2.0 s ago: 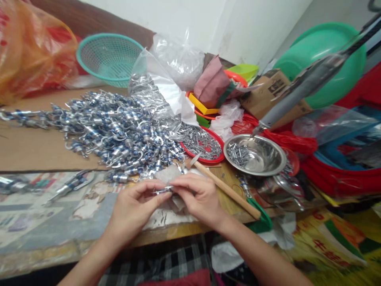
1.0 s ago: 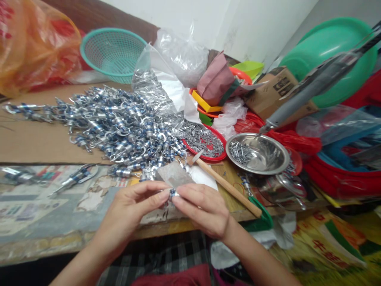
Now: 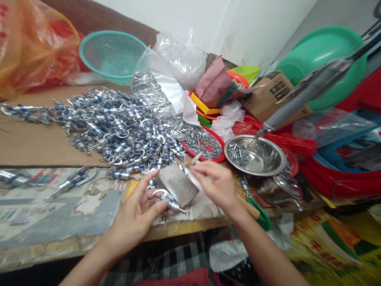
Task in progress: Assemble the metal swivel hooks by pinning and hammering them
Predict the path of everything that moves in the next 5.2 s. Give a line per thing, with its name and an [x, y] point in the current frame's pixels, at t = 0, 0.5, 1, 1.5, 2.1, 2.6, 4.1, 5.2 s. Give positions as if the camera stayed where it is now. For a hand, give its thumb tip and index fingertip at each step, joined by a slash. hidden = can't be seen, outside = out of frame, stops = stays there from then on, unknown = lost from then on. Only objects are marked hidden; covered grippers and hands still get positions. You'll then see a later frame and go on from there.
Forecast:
wooden-handled hammer: [223, 185] [223, 185] [223, 185] [223, 185] [215, 179] [217, 191] [215, 187] [215, 187]
left hand: [171, 196]/[160, 172] [172, 193]/[159, 166] [172, 194]/[160, 168] [171, 195]/[161, 168] [171, 195]/[160, 167] [171, 196]/[161, 168] [171, 197]/[174, 198] [173, 199]/[176, 180]
right hand: [195, 170]/[188, 171] [204, 152]/[199, 152] [187, 171]/[186, 172] [177, 197]/[166, 196] [211, 176]/[207, 166] [219, 200]/[211, 179] [206, 153]/[201, 153] [176, 195]/[170, 200]

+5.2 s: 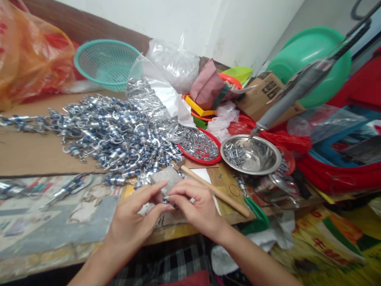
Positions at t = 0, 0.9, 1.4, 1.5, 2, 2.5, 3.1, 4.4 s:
silver and blue swivel hook: [167, 199] [172, 212] [171, 205] [170, 207] [168, 206] stops
left hand: [168, 202]/[171, 183] [169, 209]/[173, 214] [173, 203]/[167, 183] [172, 202]/[165, 182] [170, 201]/[162, 177] stops
right hand: [171, 198]/[165, 204] [186, 213]/[173, 212] [200, 157]/[194, 155] [204, 151]/[200, 150] [198, 154]/[198, 150] [203, 153]/[204, 151] [176, 192]/[172, 185] [210, 197]/[211, 191]

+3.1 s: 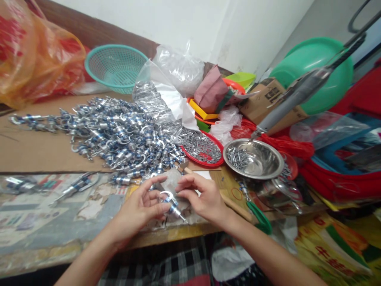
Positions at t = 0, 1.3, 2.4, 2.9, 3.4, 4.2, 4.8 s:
wooden-handled hammer: [220, 196] [218, 190] [212, 189] [210, 189] [217, 195] stops
silver and blue swivel hook: [172, 207] [172, 208] [172, 208] hidden hidden [24, 207] [24, 207]
silver and blue swivel hook: [75, 187] [75, 187] [75, 187] [79, 168] [87, 169] [172, 196] [172, 198]
left hand: [174, 202]/[167, 178] [174, 202]/[167, 178] [169, 206]/[169, 199] [79, 166]/[73, 166] [75, 170]/[72, 175] [172, 198]/[172, 187] [173, 200]/[180, 194]
right hand: [180, 193]/[177, 186] [213, 199]/[213, 194] [208, 190]/[206, 179] [205, 182]/[202, 174] [195, 154]/[193, 151] [178, 196]/[169, 200] [181, 196]/[173, 204]

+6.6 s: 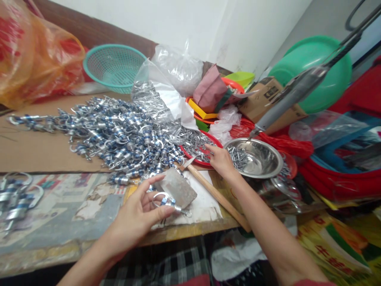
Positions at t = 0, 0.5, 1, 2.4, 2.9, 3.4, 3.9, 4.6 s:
wooden-handled hammer: [215, 194] [215, 194] [215, 194] [221, 217] [220, 196] stops
silver and blue swivel hook: [120, 180] [120, 180] [120, 180] [120, 180] [120, 180] [120, 180] [116, 183] [161, 197]
right hand: [209, 155]/[203, 147] [203, 154]/[197, 153] [179, 195]/[169, 199] [217, 218]/[204, 196] [215, 198]/[213, 183] [205, 164]/[201, 160] [197, 152]/[196, 153] [169, 194]/[165, 199]

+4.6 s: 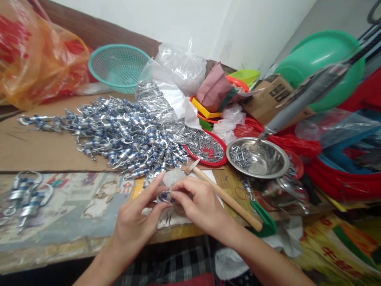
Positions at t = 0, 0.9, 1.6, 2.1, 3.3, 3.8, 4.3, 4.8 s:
silver and blue swivel hook: [166, 196] [170, 204] [169, 215] [165, 221] [171, 205] [175, 207] stops
left hand: [166, 200]/[163, 173] [161, 204]/[170, 202] [161, 212]/[169, 214] [159, 212]/[169, 216] [173, 199]/[163, 180] [175, 202]/[161, 185] stops
right hand: [174, 193]/[170, 198] [174, 211]/[170, 205] [185, 228]/[172, 221] [185, 226]/[169, 223] [208, 155]/[202, 153] [197, 167]/[191, 165] [183, 204]/[169, 199] [186, 207]/[171, 203]

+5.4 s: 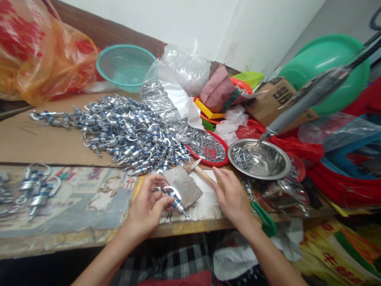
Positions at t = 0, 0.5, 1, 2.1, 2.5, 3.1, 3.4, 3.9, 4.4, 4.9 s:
wooden-handled hammer: [221, 191] [231, 201] [228, 201] [223, 196] stops
silver and blue swivel hook: [176, 203] [177, 203] [177, 204] [179, 201] [182, 202] [182, 201] [183, 202] [185, 202] [181, 201] [178, 200]
left hand: [172, 196]/[163, 183] [173, 195]/[161, 181] [174, 194]/[168, 182] [175, 196]/[177, 199] [176, 199]/[178, 202] [177, 199]/[178, 202] [178, 200]/[180, 203] [179, 199]/[181, 201] [175, 200]/[181, 201] [173, 203]/[175, 193]
right hand: [211, 185]/[206, 175] [222, 212]/[212, 189] [217, 201]/[213, 185] [232, 154]/[227, 149] [195, 134]/[197, 131] [236, 153]/[232, 149] [191, 136]/[187, 135] [193, 139]/[191, 138] [211, 147]/[206, 144] [184, 198]/[175, 201]

